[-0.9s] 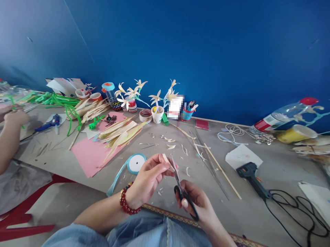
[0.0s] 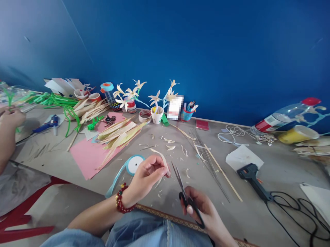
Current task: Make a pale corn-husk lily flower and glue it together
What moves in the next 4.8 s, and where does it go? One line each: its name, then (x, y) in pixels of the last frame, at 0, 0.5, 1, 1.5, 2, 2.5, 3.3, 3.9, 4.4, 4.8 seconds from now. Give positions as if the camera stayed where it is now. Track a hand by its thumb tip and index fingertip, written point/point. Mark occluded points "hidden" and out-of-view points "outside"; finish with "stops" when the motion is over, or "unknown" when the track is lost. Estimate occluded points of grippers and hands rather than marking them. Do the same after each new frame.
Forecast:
black-handled scissors: (185, 196) (182, 193) (180, 190) (180, 190) (174, 193) (171, 196) (171, 197) (174, 194) (178, 185) (180, 188)
pale corn-husk petal piece: (164, 161) (171, 167) (171, 168) (171, 169) (163, 175) (157, 178) (157, 177) (157, 176) (164, 174) (173, 179)
left hand: (168, 167)/(166, 172) (170, 178)/(170, 180) (171, 178)/(171, 182) (171, 178)/(169, 182) (158, 178)/(157, 182) (153, 174)/(151, 178) (154, 173)/(151, 175) (154, 170)/(151, 174) (162, 171)/(160, 176) (171, 174)/(169, 178)
right hand: (188, 207)/(187, 206) (186, 205)/(185, 206) (183, 202)/(181, 203) (182, 202)/(182, 202) (175, 207)/(181, 206) (171, 211)/(180, 208) (173, 212)/(183, 208) (173, 203)/(185, 206) (185, 192)/(187, 189) (186, 196)/(188, 194)

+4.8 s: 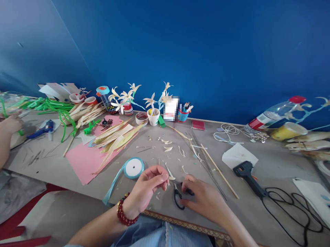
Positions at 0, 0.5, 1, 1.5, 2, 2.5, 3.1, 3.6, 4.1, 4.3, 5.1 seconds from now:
black-handled scissors: (176, 188) (172, 180) stops
pale corn-husk petal piece: (169, 179) (176, 183) (178, 185) (174, 188) (175, 189) (174, 196) (171, 193) (172, 187) (170, 188) (172, 191) (174, 189)
left hand: (167, 174)/(165, 179) (169, 177)/(171, 184) (173, 186)/(171, 190) (172, 190)/(171, 193) (171, 189)/(171, 192) (172, 193)/(167, 198) (169, 190)/(166, 194) (165, 184)/(163, 190) (172, 189)/(168, 192) (168, 190)/(166, 193) (172, 190)/(169, 194)
right hand: (184, 196)/(185, 194) (182, 177)/(184, 183) (180, 183)/(181, 187) (174, 188)/(180, 192) (176, 187)/(179, 191) (176, 196)/(180, 197) (171, 193)/(177, 198) (184, 182)/(183, 189) (172, 186)/(177, 194) (175, 186)/(178, 195) (173, 189)/(177, 195)

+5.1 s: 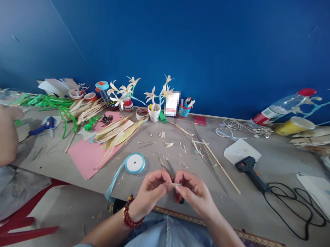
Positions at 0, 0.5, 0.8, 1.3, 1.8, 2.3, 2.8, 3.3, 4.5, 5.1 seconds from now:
pale corn-husk petal piece: (175, 185) (168, 181) (169, 183) (170, 182) (173, 186) (174, 184) (171, 183) (170, 184) (174, 184) (165, 179)
left hand: (173, 186)/(170, 189) (163, 180)/(161, 184) (164, 182)/(163, 186) (165, 181)/(165, 186) (168, 184)/(167, 188) (169, 183)/(168, 187) (165, 182)/(162, 187) (164, 183)/(161, 188) (164, 180)/(166, 184) (160, 174)/(158, 182)
right hand: (174, 184)/(178, 190) (186, 179)/(186, 184) (173, 183)/(177, 187) (176, 182)/(177, 186) (176, 183)/(180, 188) (175, 184)/(177, 189) (184, 181)/(185, 186) (179, 184)/(183, 189) (178, 180)/(181, 186) (185, 175)/(189, 182)

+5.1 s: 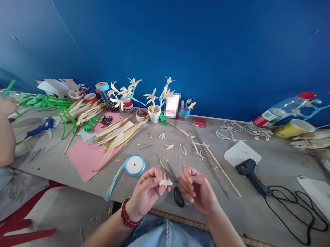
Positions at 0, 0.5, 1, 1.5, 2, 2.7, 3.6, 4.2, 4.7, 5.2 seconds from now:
black-handled scissors: (175, 183) (175, 183) (175, 183) (175, 183) (179, 184) (187, 190) (178, 193) (179, 194) (188, 182) (183, 181)
pale corn-husk petal piece: (166, 183) (171, 179) (172, 177) (166, 174) (165, 174) (166, 178) (168, 179) (168, 179) (164, 178) (163, 171)
left hand: (161, 178)/(159, 185) (166, 181)/(168, 182) (169, 178)/(168, 179) (165, 173)/(163, 176) (164, 171)/(161, 176) (166, 176)/(165, 183) (168, 181)/(166, 186) (168, 181)/(166, 186) (163, 177)/(161, 181) (163, 170)/(160, 172)
right hand: (186, 178)/(190, 185) (176, 181)/(177, 184) (176, 181)/(178, 186) (178, 187)/(181, 190) (185, 195)/(186, 191) (191, 197)/(190, 197) (182, 209)/(182, 208) (182, 207)/(182, 210) (193, 190)/(195, 188) (191, 188)/(193, 184)

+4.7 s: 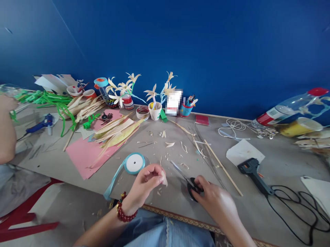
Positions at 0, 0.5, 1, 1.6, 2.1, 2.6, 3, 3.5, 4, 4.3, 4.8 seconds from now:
black-handled scissors: (188, 182) (183, 180) (185, 181) (183, 180) (184, 179) (182, 177) stops
pale corn-husk petal piece: (164, 178) (163, 171) (165, 136) (164, 135) stops
short thin wire: (146, 145) (146, 145) (146, 145) (146, 145) (146, 145) (146, 145) (147, 145) (144, 142) (172, 160) (175, 160) (177, 158)
left hand: (163, 176)/(161, 180) (163, 169)/(160, 172) (165, 145)/(164, 147) (168, 138)/(169, 139) (161, 128)/(160, 130) (111, 143)/(112, 144) (142, 147)/(140, 148) (138, 142)/(139, 145) (166, 160)/(169, 163) (172, 163)/(172, 162) (170, 159)/(167, 163)
right hand: (193, 189)/(196, 187) (192, 187)/(193, 183) (194, 188)/(194, 183) (193, 189)/(192, 181) (194, 188)/(193, 182) (191, 185)/(192, 181) (190, 185)/(191, 182) (190, 184)/(192, 182) (180, 159)/(178, 157) (182, 159)/(180, 160) (187, 156)/(185, 158)

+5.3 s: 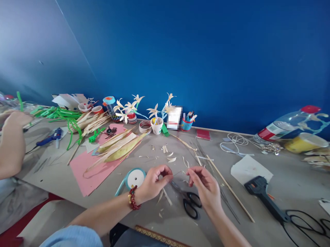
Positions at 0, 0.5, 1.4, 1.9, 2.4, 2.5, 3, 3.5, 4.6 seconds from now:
black-handled scissors: (185, 196) (185, 196) (186, 187) (183, 185) (185, 187) (185, 186) (204, 206) stops
short thin wire: (179, 174) (178, 180) (167, 172) (162, 168) stops
left hand: (173, 176)/(171, 179) (176, 182)/(176, 184) (157, 166)/(159, 171) (138, 155)/(139, 158) (125, 156)/(126, 158) (126, 156)/(126, 158) (174, 185)/(171, 187) (181, 183)/(178, 189) (175, 184)/(176, 187)
right hand: (190, 171)/(187, 174) (181, 177)/(183, 185) (190, 190)/(184, 188) (188, 189)/(185, 188) (186, 188)/(185, 188) (186, 187)/(185, 188) (186, 182)/(181, 179) (187, 176)/(186, 181) (182, 184)/(184, 189)

